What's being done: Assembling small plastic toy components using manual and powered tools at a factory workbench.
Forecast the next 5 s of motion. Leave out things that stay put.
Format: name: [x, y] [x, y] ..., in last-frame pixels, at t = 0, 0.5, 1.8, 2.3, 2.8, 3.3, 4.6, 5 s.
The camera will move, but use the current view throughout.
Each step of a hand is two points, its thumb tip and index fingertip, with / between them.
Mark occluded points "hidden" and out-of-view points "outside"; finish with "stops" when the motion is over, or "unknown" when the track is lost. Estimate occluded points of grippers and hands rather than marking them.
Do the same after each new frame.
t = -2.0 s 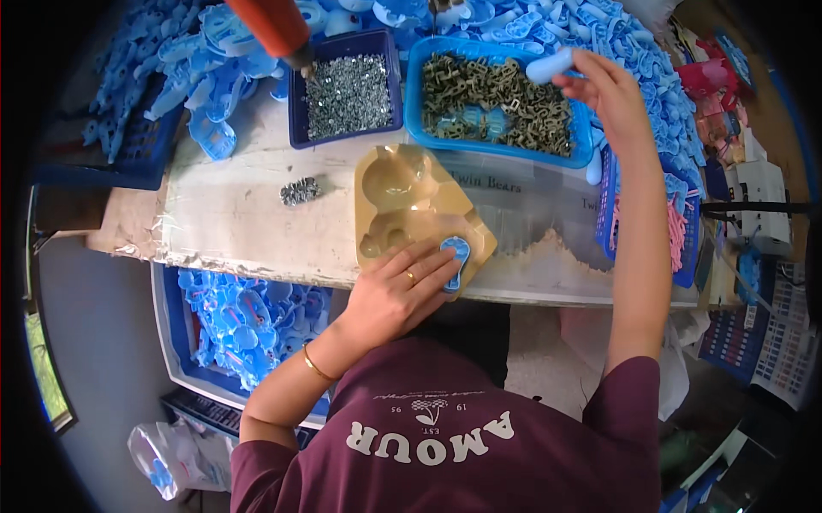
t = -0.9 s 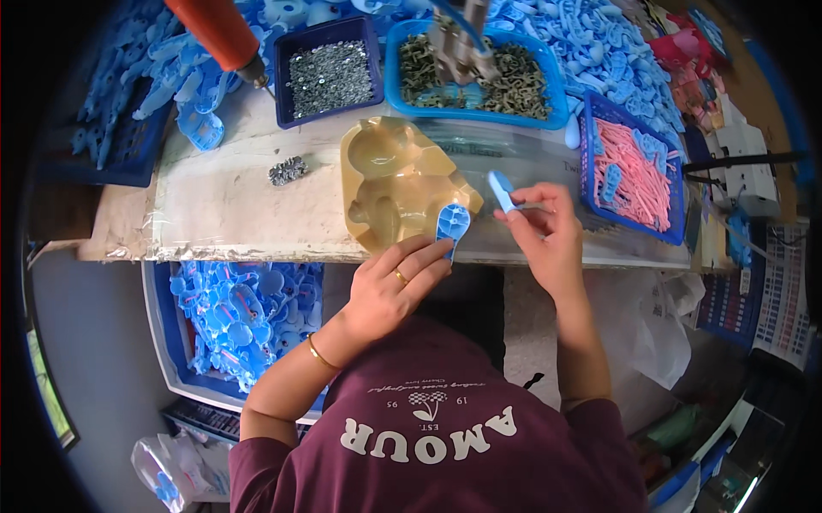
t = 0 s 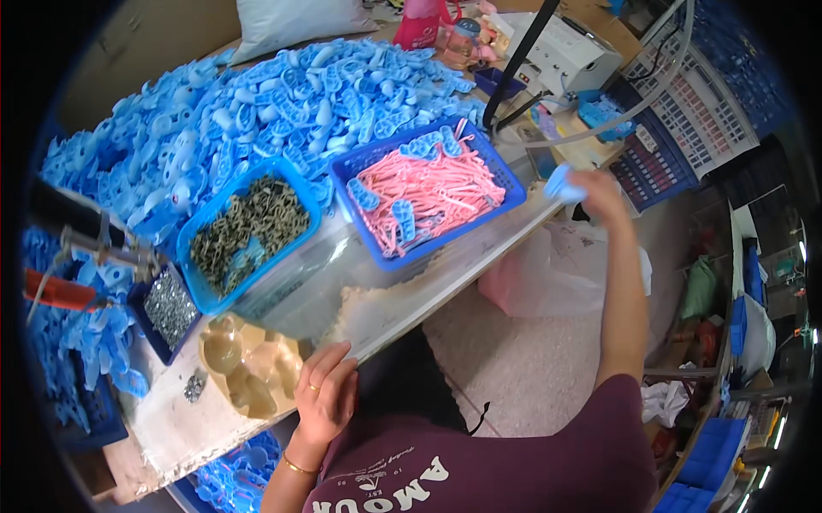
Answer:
small blue toy leg: [573, 194] [582, 171] [289, 349] [282, 369] [276, 389] stops
small blue toy leg: [403, 219] [403, 219] [282, 382] [257, 391] [251, 402] [258, 404] stops
blue toy body shell: [126, 374] [126, 374] [126, 374] [126, 374] [129, 379] [175, 412] [268, 352] [270, 351]
left hand: [346, 372]/[349, 362] [347, 363]/[352, 352] [290, 425]/[282, 416] [240, 424]/[229, 421] [151, 389]/[143, 383] [207, 423]/[189, 425] [282, 386]/[244, 351] [281, 386]/[244, 353]
right hand: [567, 172]/[566, 178] [580, 161]/[581, 167] [276, 376]/[275, 353] [281, 404]/[261, 385] [267, 395]/[251, 384] [267, 325]/[261, 319] [304, 368]/[274, 341] [274, 270]/[274, 262]

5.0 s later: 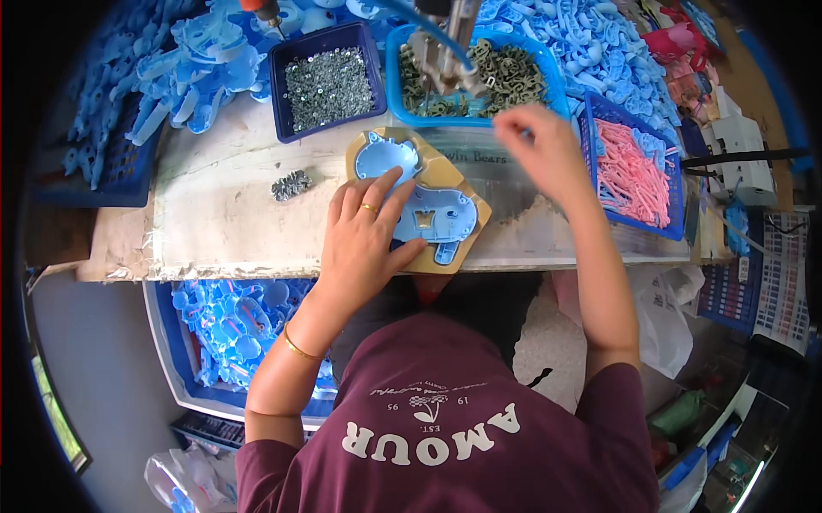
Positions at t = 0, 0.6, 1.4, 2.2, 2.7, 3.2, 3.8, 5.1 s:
small olive plastic clip: hidden hidden [440, 145] [431, 178] [414, 178] [410, 185] [406, 210] [397, 214]
pink plastic lever: hidden hidden hidden hidden [485, 160] [422, 187] [420, 212] [405, 214]
left hand: [416, 241]/[410, 183] [416, 244]/[409, 184] [431, 150]/[428, 137] [425, 181]/[432, 171] [405, 168]/[414, 166] [406, 172]/[413, 178] [393, 195]/[402, 202] [379, 220]/[384, 206]
right hand: [497, 132]/[498, 125] [489, 89]/[486, 82] [446, 162]/[430, 137] [626, 164]/[637, 163] [497, 165]/[476, 152] [436, 193]/[429, 168] [426, 224]/[418, 202] [413, 222]/[414, 215]

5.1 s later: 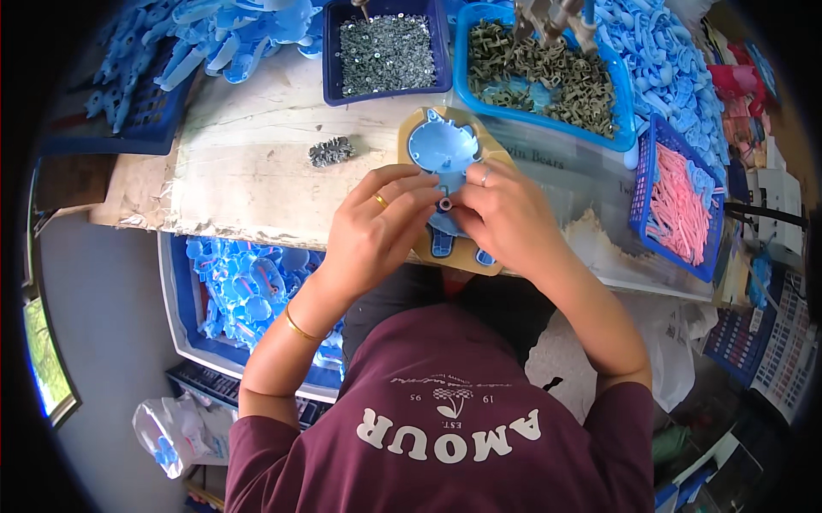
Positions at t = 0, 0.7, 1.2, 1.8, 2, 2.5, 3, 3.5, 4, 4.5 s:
pink plastic lever: [453, 205] [470, 207] [467, 203] [473, 207] stops
orange electric screwdriver: outside outside outside outside outside outside [584, 10] [623, 54] [633, 61] [640, 71]
left hand: [423, 206]/[432, 193] [428, 232]/[449, 208] [434, 234]/[449, 208] [382, 81]/[381, 74] [390, 80]/[389, 72] [409, 90]/[412, 84] [474, 182]/[466, 168] [494, 216]/[491, 188] [494, 215]/[485, 188] [497, 220]/[494, 206]
right hand: [456, 212]/[459, 205] [494, 220]/[500, 214] [484, 208]/[485, 189] outside outside [473, 13]/outside [448, 58]/[439, 35] [496, 109]/[474, 68] [501, 120]/[474, 66] [504, 137]/[487, 94]

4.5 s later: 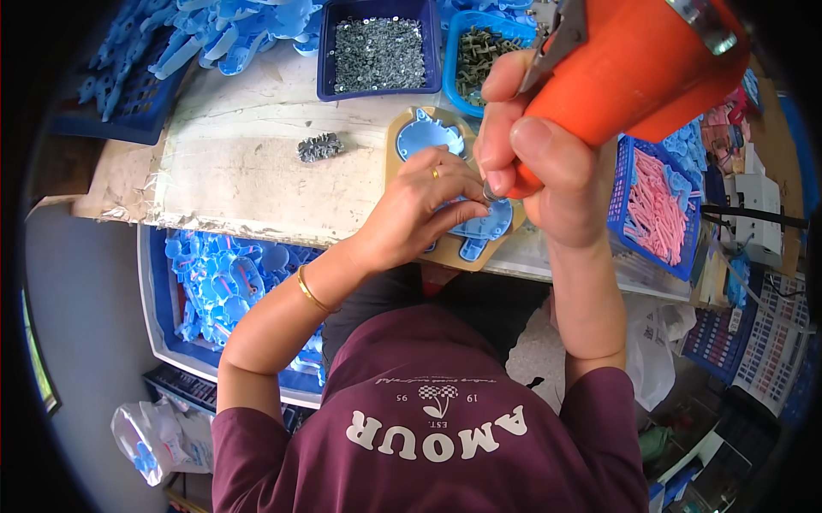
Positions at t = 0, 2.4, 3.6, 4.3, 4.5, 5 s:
black and silver pneumatic screwdriver: hidden [574, 39] [570, 2] outside stops
small blue toy leg: hidden hidden hidden hidden [652, 120] [518, 239]
left hand: [482, 216]/[478, 203] [443, 239]/[447, 207] [424, 243]/[423, 228] [260, 285]/[252, 244] [378, 274]/[392, 234] [490, 281]/[515, 260]

